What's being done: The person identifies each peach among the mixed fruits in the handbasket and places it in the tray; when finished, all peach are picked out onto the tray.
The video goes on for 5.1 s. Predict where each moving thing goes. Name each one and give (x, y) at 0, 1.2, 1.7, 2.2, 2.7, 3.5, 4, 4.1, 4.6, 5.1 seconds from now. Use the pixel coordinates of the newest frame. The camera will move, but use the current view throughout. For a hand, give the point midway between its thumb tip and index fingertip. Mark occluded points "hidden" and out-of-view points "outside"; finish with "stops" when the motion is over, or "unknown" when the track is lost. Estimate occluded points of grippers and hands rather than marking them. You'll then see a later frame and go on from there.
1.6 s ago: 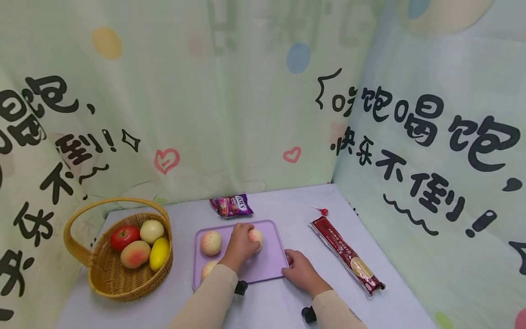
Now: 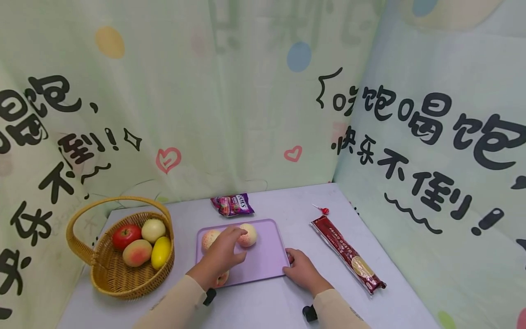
left hand: (254, 241) (242, 247) (222, 235) (200, 227) (181, 228) (162, 232) (155, 240) (154, 241) (153, 244) (152, 245)

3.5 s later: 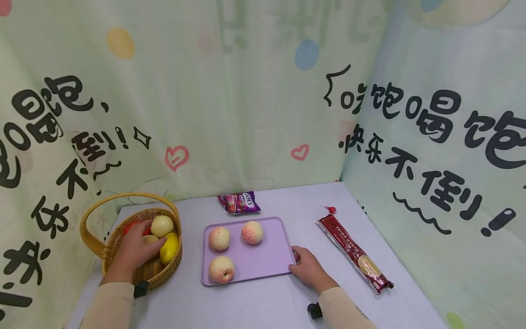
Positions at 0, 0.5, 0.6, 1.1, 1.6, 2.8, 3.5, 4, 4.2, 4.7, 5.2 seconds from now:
large yellow-red peach: (148, 244) (148, 246) (148, 246) (148, 246) (148, 246) (140, 238) (156, 230) (185, 227) (197, 229) (222, 235) (242, 243)
left hand: (171, 229) (164, 236) (163, 237) (162, 240) (160, 241) (152, 234) (168, 226) (196, 227) (207, 228) (233, 234) (254, 242)

